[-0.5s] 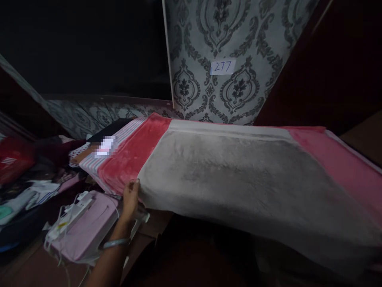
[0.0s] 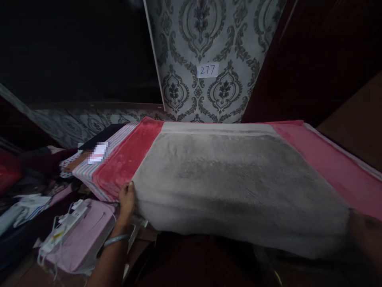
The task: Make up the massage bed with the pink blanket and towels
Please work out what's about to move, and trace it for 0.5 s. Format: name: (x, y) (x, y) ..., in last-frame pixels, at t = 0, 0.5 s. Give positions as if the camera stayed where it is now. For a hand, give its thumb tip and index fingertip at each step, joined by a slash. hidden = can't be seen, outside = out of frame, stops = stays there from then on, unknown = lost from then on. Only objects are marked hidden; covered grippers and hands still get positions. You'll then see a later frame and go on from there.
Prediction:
grey towel: (230, 182) (221, 170)
left hand: (132, 183)/(134, 186) (166, 157)/(163, 147)

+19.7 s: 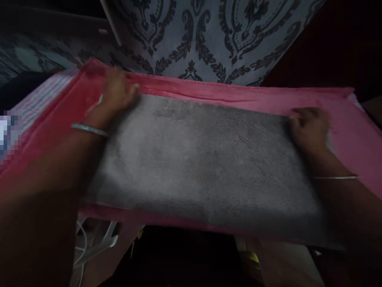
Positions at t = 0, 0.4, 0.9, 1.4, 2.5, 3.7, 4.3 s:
grey towel: (209, 159) (206, 162) (206, 159) (238, 247) stops
left hand: (153, 91)/(147, 83) (183, 104)/(181, 100) (181, 100)/(180, 98) (110, 146)/(111, 130) (58, 167)/(62, 167) (175, 163)/(178, 137) (228, 193)/(233, 172)
right hand: (287, 117)/(288, 111) (240, 114)/(238, 113) (239, 107)/(238, 109) (272, 187)/(266, 164) (292, 215)/(276, 207) (328, 219)/(325, 191) (341, 218)/(333, 195)

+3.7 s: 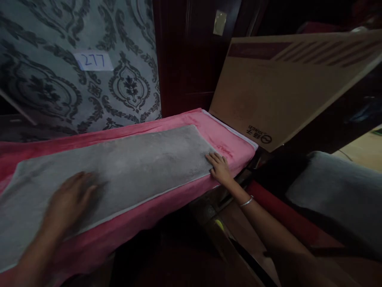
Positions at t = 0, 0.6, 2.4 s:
left hand: (106, 182)/(108, 168) (158, 185)/(159, 172) (84, 216)/(82, 207)

